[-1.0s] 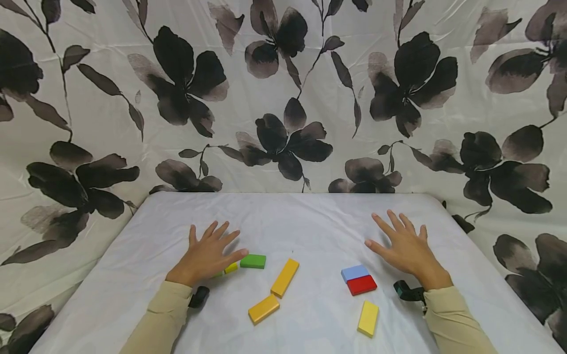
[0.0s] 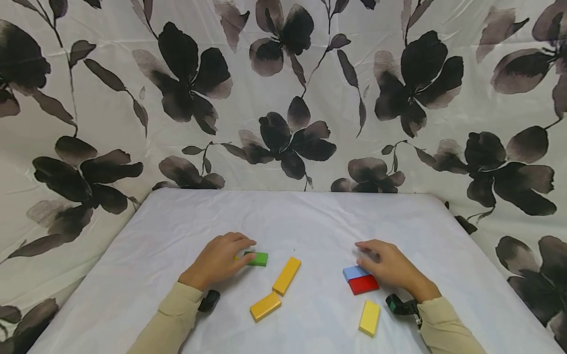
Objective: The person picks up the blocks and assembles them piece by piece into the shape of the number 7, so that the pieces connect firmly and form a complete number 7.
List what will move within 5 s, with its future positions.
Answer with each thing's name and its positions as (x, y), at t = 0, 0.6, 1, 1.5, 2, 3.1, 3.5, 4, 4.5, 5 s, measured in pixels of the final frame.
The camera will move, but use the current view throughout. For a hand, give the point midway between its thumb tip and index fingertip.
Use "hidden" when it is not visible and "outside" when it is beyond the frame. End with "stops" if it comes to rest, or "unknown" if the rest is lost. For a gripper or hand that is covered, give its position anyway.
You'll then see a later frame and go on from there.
left hand: (248, 249) (260, 254) (265, 256) (271, 261) (279, 262) stops
right hand: (347, 252) (346, 259) (346, 264) stops

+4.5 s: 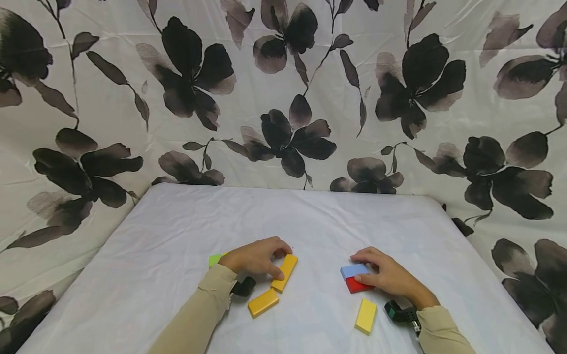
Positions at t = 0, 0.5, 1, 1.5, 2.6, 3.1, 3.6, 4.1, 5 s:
long orange-yellow block: (285, 272) (284, 272) (283, 268) (285, 266) (289, 265) (289, 265) (289, 271) (290, 278) (299, 288)
left hand: (280, 265) (278, 263) (280, 261) (283, 255) (285, 252) (285, 251) (284, 254) (287, 261) (295, 274)

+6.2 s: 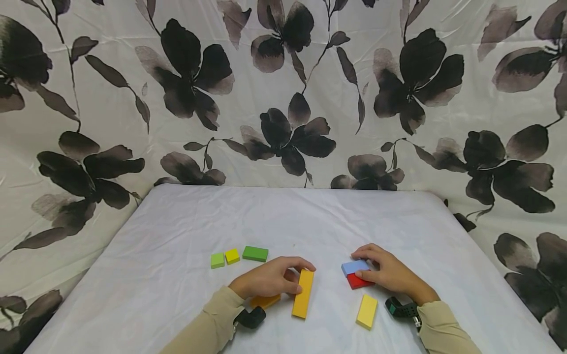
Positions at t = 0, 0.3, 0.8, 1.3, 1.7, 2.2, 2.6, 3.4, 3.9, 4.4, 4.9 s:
left hand: (300, 278) (301, 279) (302, 279) (303, 277) (303, 277) (302, 276) (302, 277) (296, 274) (280, 277) (270, 281) (265, 284)

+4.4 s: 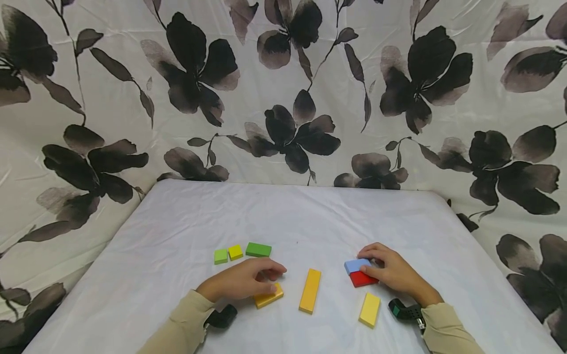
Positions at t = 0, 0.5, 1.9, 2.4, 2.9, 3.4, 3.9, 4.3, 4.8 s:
light blue block: (358, 265) (358, 265) (357, 263) (357, 262) (357, 261) (357, 253) (354, 244) (351, 243) (348, 242)
right hand: (348, 260) (350, 261) (350, 259) (350, 257) (350, 258) (349, 249) (345, 237) (343, 235) (339, 235)

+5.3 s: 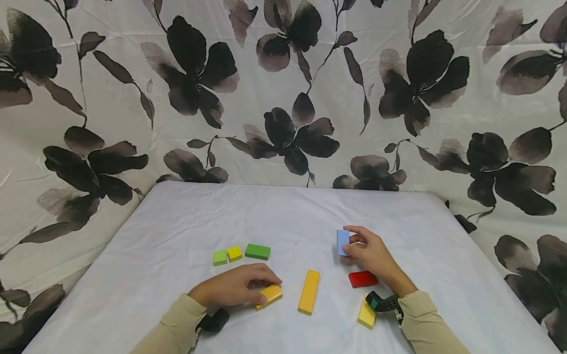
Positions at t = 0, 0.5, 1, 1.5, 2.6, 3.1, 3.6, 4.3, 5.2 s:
light blue block: (343, 243) (337, 243) (330, 243) (325, 244) (321, 253) (319, 257) stops
right hand: (334, 236) (328, 236) (321, 236) (317, 237) (313, 244) (312, 249) (311, 250) stops

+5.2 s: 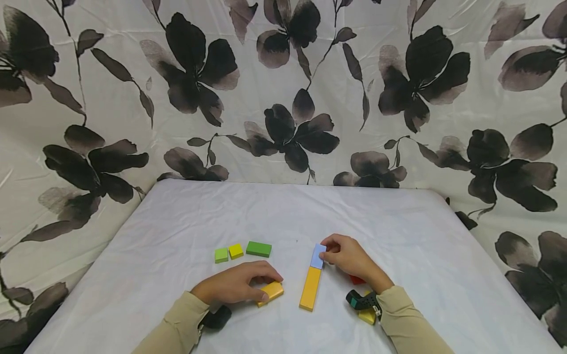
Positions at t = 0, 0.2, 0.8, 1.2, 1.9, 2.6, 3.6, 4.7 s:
right hand: (312, 249) (312, 250) (322, 244) (340, 241) (353, 250) (357, 256) (356, 263) (357, 273)

